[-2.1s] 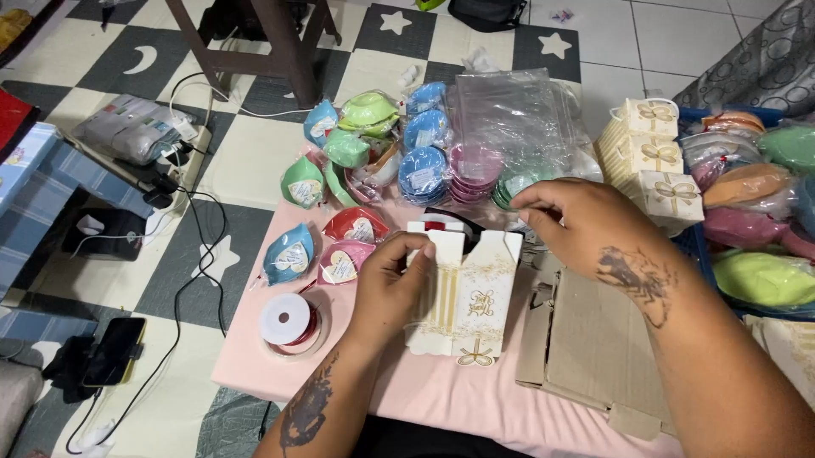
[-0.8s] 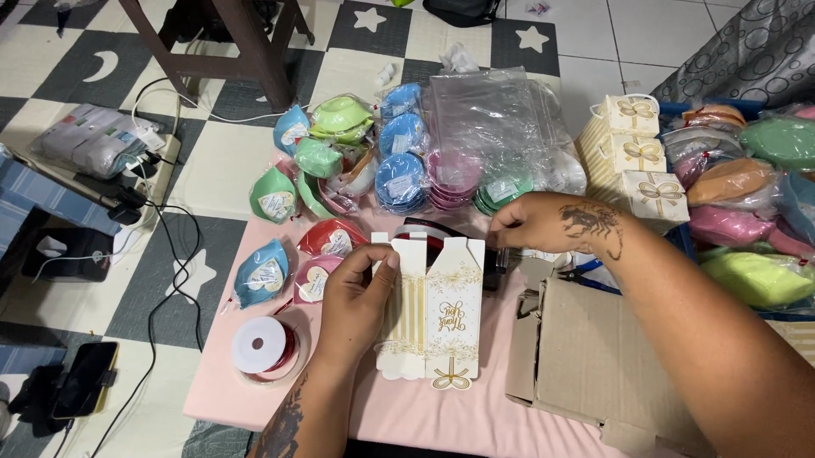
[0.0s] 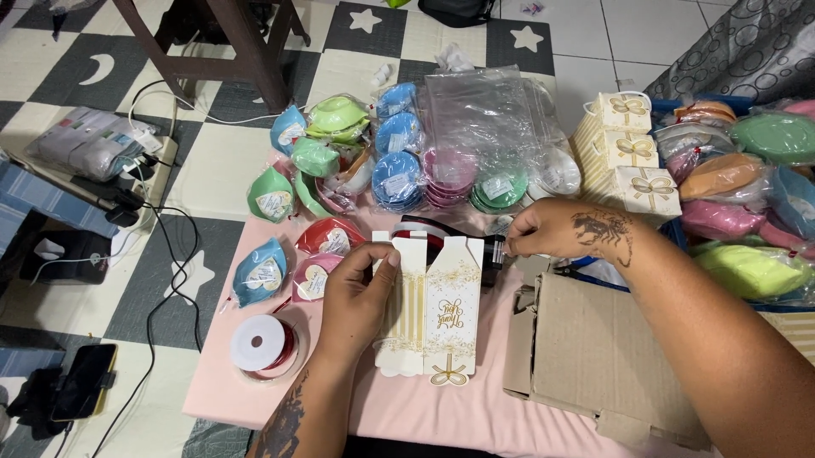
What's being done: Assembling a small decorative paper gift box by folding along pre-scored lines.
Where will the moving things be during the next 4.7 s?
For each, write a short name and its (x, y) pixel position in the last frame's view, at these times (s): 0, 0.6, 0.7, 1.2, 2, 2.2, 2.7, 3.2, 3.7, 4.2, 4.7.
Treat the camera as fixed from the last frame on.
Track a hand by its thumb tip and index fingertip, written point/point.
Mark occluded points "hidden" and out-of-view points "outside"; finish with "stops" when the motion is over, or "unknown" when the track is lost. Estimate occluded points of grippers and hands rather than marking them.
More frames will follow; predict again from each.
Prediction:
left hand: (392, 254)/(399, 260) (395, 255)/(402, 261) (396, 256)/(403, 260) (395, 256)/(402, 261) (398, 256)/(404, 263) (400, 257)/(403, 263) (403, 259)/(405, 265) (395, 262)/(402, 266) (398, 266)/(406, 266) (402, 272)/(408, 270) (406, 270)/(412, 272)
right hand: (513, 251)/(515, 257) (512, 254)/(516, 261) (513, 254)/(517, 261) (517, 254)/(514, 261) (516, 255)/(514, 259) (529, 235)/(524, 242) (430, 285)/(417, 273) (423, 268)/(433, 239) (424, 264)/(441, 239) (420, 267)/(441, 241) (419, 270)/(441, 239)

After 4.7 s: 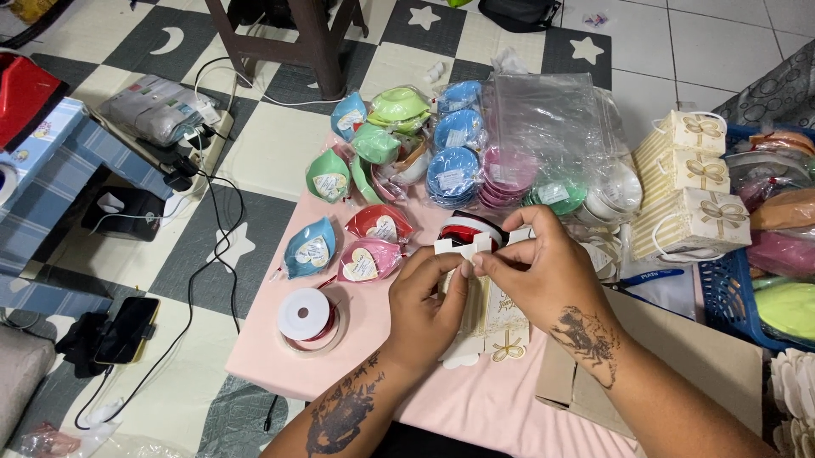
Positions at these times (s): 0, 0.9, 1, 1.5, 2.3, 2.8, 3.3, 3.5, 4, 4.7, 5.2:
cream and gold paper gift box: (481, 303) (481, 300) (483, 301) (492, 309) (492, 315) (497, 321) (485, 281) (489, 279) (485, 274) (460, 285) (456, 289)
left hand: (465, 263)/(471, 265) (458, 259)/(463, 263) (462, 259)/(464, 264) (475, 268)/(478, 273) (477, 267)/(477, 271) (469, 252)/(475, 273) (433, 242)/(432, 258) (456, 252)/(439, 257) (431, 255)/(415, 226) (454, 304)/(479, 266) (468, 330)/(484, 262)
right hand: (479, 265)/(502, 237) (495, 269)/(508, 235) (510, 260)/(513, 228) (493, 263)/(493, 250) (496, 284)/(492, 254) (506, 254)/(498, 254) (502, 259)/(514, 209) (500, 259)/(488, 234) (507, 240)/(497, 257) (477, 266)/(492, 204) (472, 276)/(458, 222)

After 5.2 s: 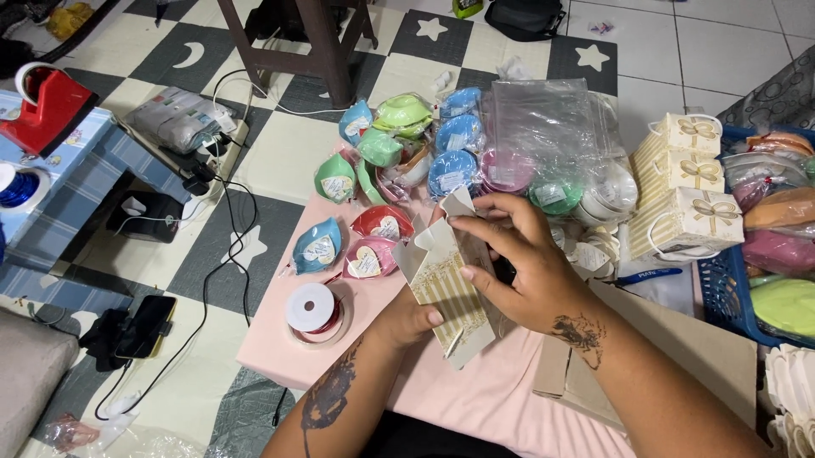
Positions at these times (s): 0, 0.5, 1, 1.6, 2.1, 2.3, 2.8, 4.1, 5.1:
cream and gold paper gift box: (451, 280) (463, 259) (482, 225) (520, 320) (492, 331) (494, 334) (501, 341) (500, 337) (502, 334)
flattened brown cardboard box: (647, 369) (647, 369) (647, 369) (647, 369) (651, 369) (643, 371) (657, 374) (684, 386) (706, 396)
left hand: (462, 318)/(479, 256) (483, 317)/(423, 208) (508, 274)/(449, 194) (489, 351)/(482, 298) (480, 358)/(462, 289) (483, 360)/(465, 293) (488, 365)/(467, 296) stops
right hand: (465, 266)/(451, 215) (512, 271)/(511, 247) (512, 266)/(519, 175) (519, 370)/(577, 290) (631, 438)/(634, 308) (620, 451)/(609, 311) (619, 429)/(622, 301) (635, 368)/(734, 298) (639, 311)/(699, 301)

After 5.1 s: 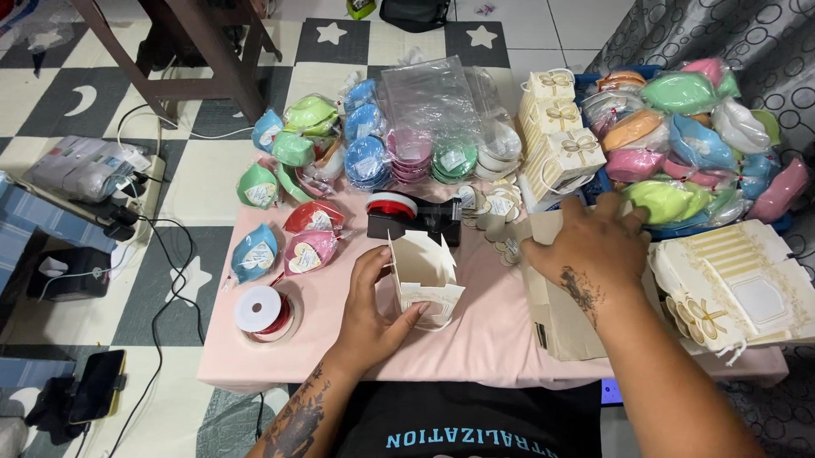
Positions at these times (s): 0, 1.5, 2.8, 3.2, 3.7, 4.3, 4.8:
cream and gold paper gift box: (424, 279) (442, 314) (436, 287) (446, 310) (444, 322) (426, 276) (432, 275)
left hand: (422, 303)/(386, 251) (422, 344)/(419, 290) (432, 311)/(389, 275) (439, 338)/(412, 269) (451, 358)/(430, 257) (444, 311)/(393, 255) (442, 313)/(401, 254)
right hand: (527, 232)/(572, 214) (446, 347)/(465, 305) (430, 328)/(444, 258) (464, 315)/(481, 243) (463, 337)/(448, 283) (441, 297)/(426, 293) (443, 304)/(424, 298)

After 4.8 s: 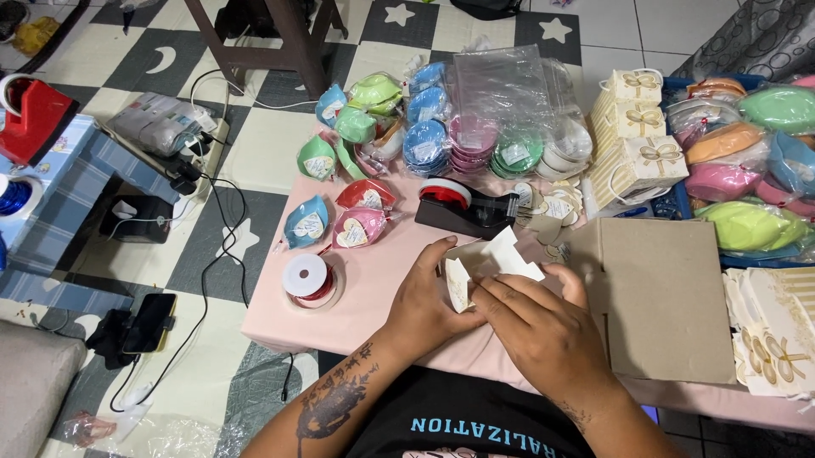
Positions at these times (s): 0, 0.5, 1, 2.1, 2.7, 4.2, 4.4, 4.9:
cream and gold paper gift box: (484, 270) (474, 269) (490, 279) (485, 265) (478, 271) (478, 278) (478, 286) (487, 286)
left hand: (487, 309)/(453, 243) (484, 314)/(442, 242) (482, 351)/(468, 239) (494, 298)/(458, 231) (484, 309)/(449, 236) (483, 310)/(460, 267) (471, 324)/(466, 270) (481, 322)/(469, 269)
right hand: (495, 300)/(476, 291) (477, 313)/(483, 262) (495, 319)/(511, 321) (487, 288)/(483, 279) (491, 304)/(499, 261) (490, 307)/(494, 304) (515, 314)/(515, 280) (497, 318)/(510, 274)

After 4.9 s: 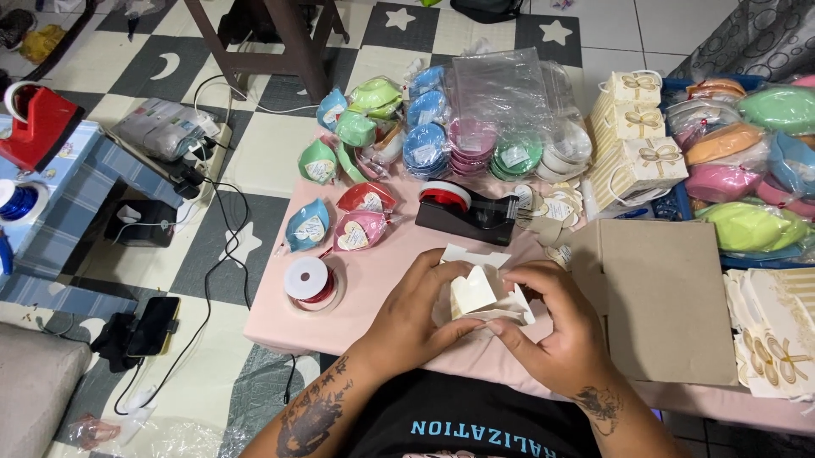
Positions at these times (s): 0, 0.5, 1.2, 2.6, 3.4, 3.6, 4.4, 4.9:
cream and gold paper gift box: (484, 288) (478, 290) (480, 293) (470, 296) (483, 299) (473, 290) (470, 273) (478, 281)
left hand: (479, 323)/(467, 270) (460, 327)/(466, 281) (460, 314)/(458, 278) (480, 308)/(457, 241) (486, 361)/(471, 231) (491, 337)/(464, 235) (492, 304)/(447, 242) (487, 319)/(473, 249)
right hand: (494, 319)/(507, 275) (504, 325)/(516, 294) (486, 336)/(509, 288) (502, 299)/(490, 279) (522, 314)/(517, 300) (494, 322)/(485, 302) (487, 303)/(475, 279) (486, 303)/(486, 277)

